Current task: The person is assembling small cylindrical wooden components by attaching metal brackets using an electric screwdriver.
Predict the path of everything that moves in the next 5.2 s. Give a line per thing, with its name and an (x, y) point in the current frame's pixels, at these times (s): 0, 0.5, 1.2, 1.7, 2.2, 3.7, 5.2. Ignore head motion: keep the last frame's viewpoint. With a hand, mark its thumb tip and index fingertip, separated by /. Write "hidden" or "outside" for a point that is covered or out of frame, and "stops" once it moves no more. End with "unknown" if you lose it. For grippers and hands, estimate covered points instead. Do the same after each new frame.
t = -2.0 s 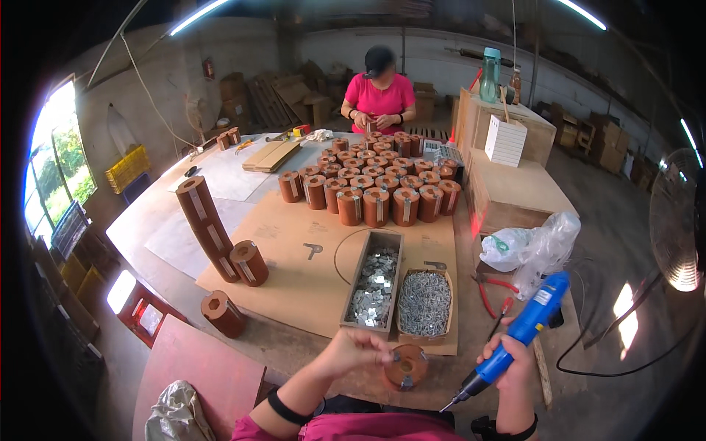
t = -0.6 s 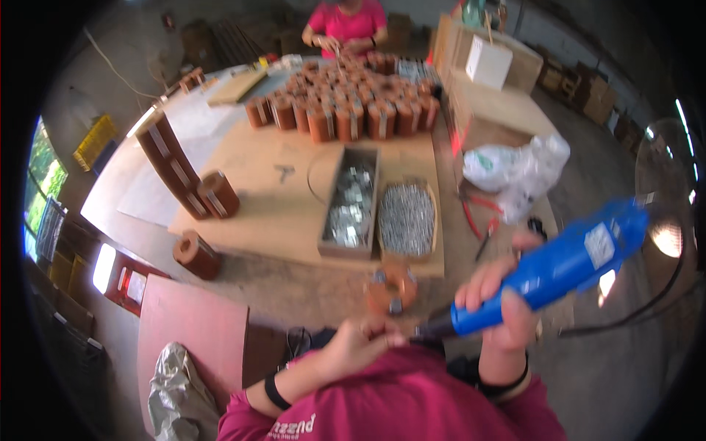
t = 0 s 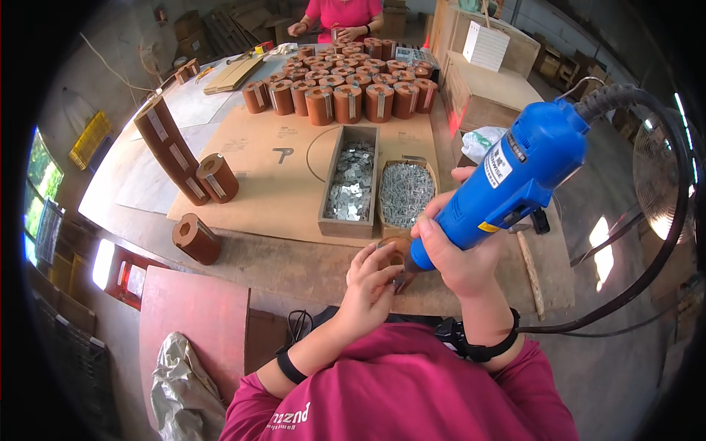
blue electric screwdriver: (496, 190) (486, 187) (468, 197) (463, 166) (465, 178) (475, 251) (455, 208)
left hand: (388, 289)/(402, 270) (392, 288)/(402, 269) (409, 291)/(399, 268) (405, 282)/(397, 262) (406, 287)/(397, 268) (402, 289)/(386, 248) (397, 287)/(397, 266)
right hand: (424, 221)/(457, 172) (414, 227)/(448, 176) (407, 239)/(438, 193) (407, 215)/(432, 174) (406, 227)/(430, 181) (458, 254)/(460, 254) (495, 257)/(500, 231)

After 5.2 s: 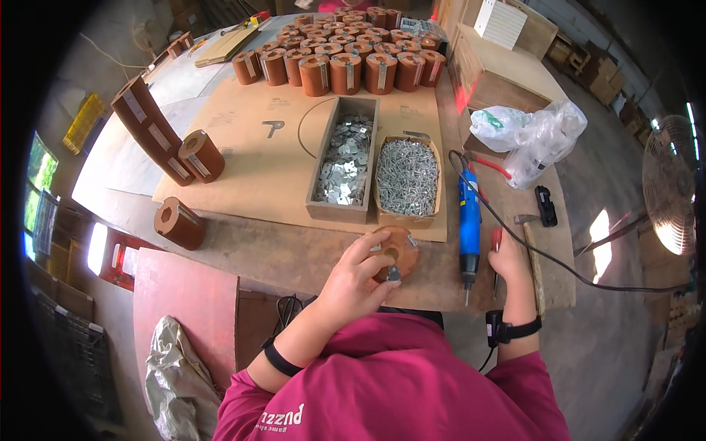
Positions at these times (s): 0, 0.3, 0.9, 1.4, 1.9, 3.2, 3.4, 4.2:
red-handled manual screwdriver: (496, 248) (497, 292) (435, 254) (424, 253) (422, 256) (416, 247) (413, 247) (434, 250)
left hand: (391, 283)/(393, 261) (393, 282)/(395, 261) (392, 283)/(392, 262) (395, 284)/(394, 262) (393, 285)/(395, 263) (395, 285)/(396, 261) (397, 284)/(395, 261) (411, 288)/(403, 259)
right hand: (497, 248)/(505, 221) (491, 299)/(492, 260) (484, 215)/(462, 233) (464, 221)/(448, 234) (434, 237)/(433, 246) (414, 239)/(414, 231) (394, 246)/(406, 234) (446, 253)/(439, 245)

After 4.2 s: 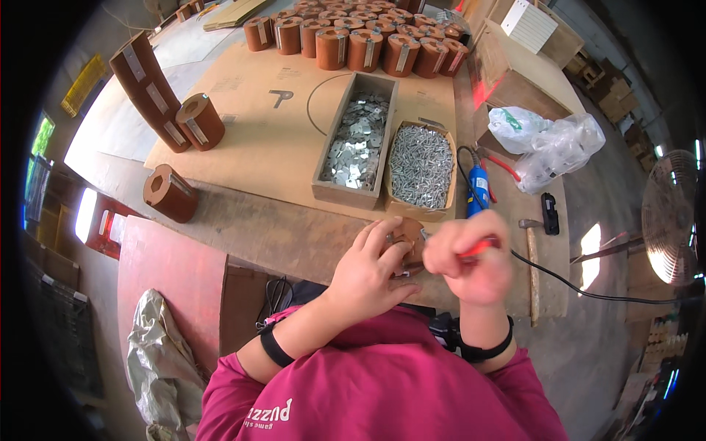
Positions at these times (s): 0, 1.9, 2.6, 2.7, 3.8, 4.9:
blue electric screwdriver: (478, 196) (485, 242) (478, 246) (478, 246) hidden (477, 245)
red-handled manual screwdriver: (461, 254) hidden (497, 241) stops
small metal bracket plate: hidden hidden (386, 149) (392, 161) (394, 270) hidden
left hand: (416, 284)/(411, 253) (354, 153)/(356, 144) (372, 160)/(376, 144) (374, 172)/(380, 157) (392, 283)/(393, 260) unknown
right hand: (470, 257)/(463, 247) (474, 268)/(475, 237) (468, 257)/(469, 233) (469, 256)/(470, 233) unknown

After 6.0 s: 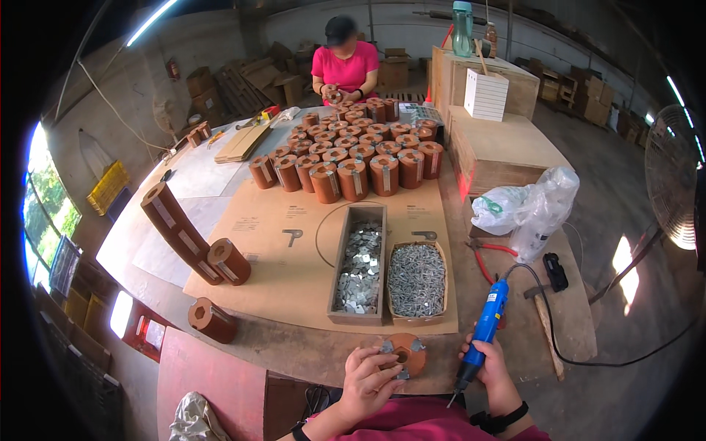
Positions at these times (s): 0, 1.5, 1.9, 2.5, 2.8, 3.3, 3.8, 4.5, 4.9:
blue electric screwdriver: hidden hidden (485, 331) (485, 330) (487, 331) (485, 331) (487, 329) (575, 362) (546, 352)
small silver screw: hidden hidden hidden hidden hidden hidden (421, 277) (408, 377) (379, 383)

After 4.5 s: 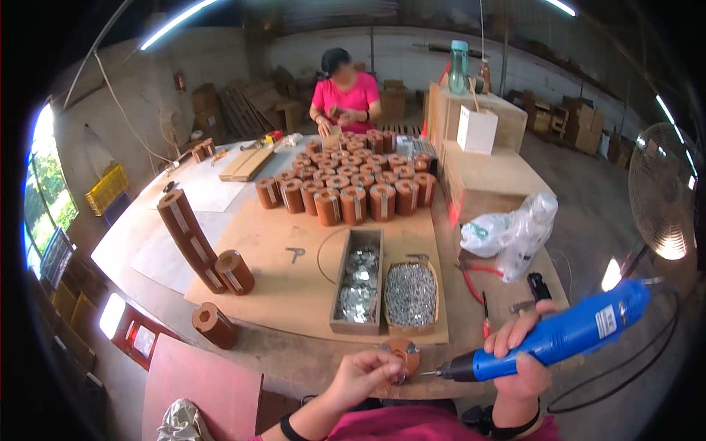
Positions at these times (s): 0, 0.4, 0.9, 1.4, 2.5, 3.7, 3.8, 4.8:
blue electric screwdriver: (552, 340) (541, 329) (554, 331) (540, 333) (460, 317) (441, 294) (440, 290) (455, 293)
small silver screw: (406, 372) (379, 380) (390, 384) hidden hidden hidden hidden hidden
left hand: (395, 366)/(401, 365) (378, 382)/(378, 375) (387, 385)/(387, 381) (395, 384)/(396, 377) (393, 383)/(407, 361) (410, 376)/(401, 358) stops
right hand: (520, 359)/(545, 297) (478, 365)/(500, 305) (481, 368)/(507, 314) (457, 379)/(483, 324) (412, 340)/(438, 293) (398, 339)/(415, 297) (399, 338)/(414, 296) (409, 328)/(429, 284)

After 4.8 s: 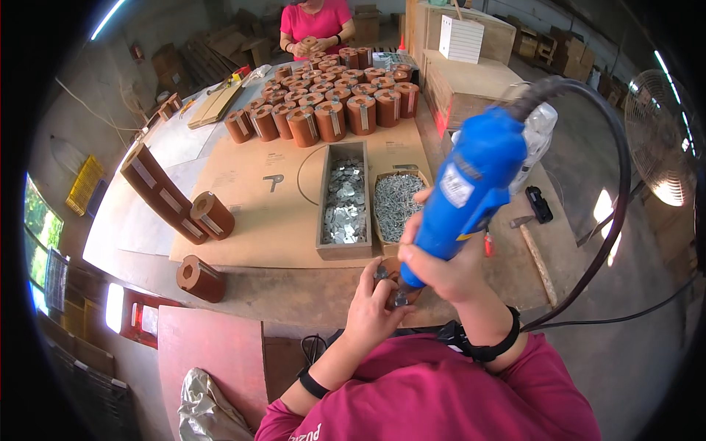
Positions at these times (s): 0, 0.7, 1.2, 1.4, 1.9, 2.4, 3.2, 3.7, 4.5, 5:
blue electric screwdriver: (461, 198) (491, 246) (471, 247) (473, 249) (458, 230) stops
brown wooden cylinder: (395, 282) (391, 284) (391, 286) (394, 284) (391, 286) (396, 284) (411, 289) stops
red-handled manual screwdriver: (488, 241) (488, 241) (488, 241) (488, 241) (488, 241) (505, 258) (439, 282) (434, 283) (417, 287) (442, 274)
small metal bracket plate: (399, 300) (395, 302) (394, 304) (395, 302) (393, 303) (400, 302) (414, 308) stops
left hand: (412, 307)/(395, 287) (397, 309)/(395, 290) (395, 312)/(394, 290) (399, 310)/(398, 287) (393, 309)/(380, 264) (402, 309)/(387, 270) (415, 316)/(408, 296) (417, 316)/(409, 296) (416, 316)/(409, 294) (410, 318)/(408, 293)
right hand: (405, 249)/(424, 193) (478, 247)/(479, 238) (458, 253)/(459, 249) (456, 251)/(459, 248) (478, 251)/(483, 234) (496, 270)/(502, 249) (486, 252)/(454, 269) (467, 266)/(449, 270) (395, 298)/(401, 286) (443, 288)/(441, 292)

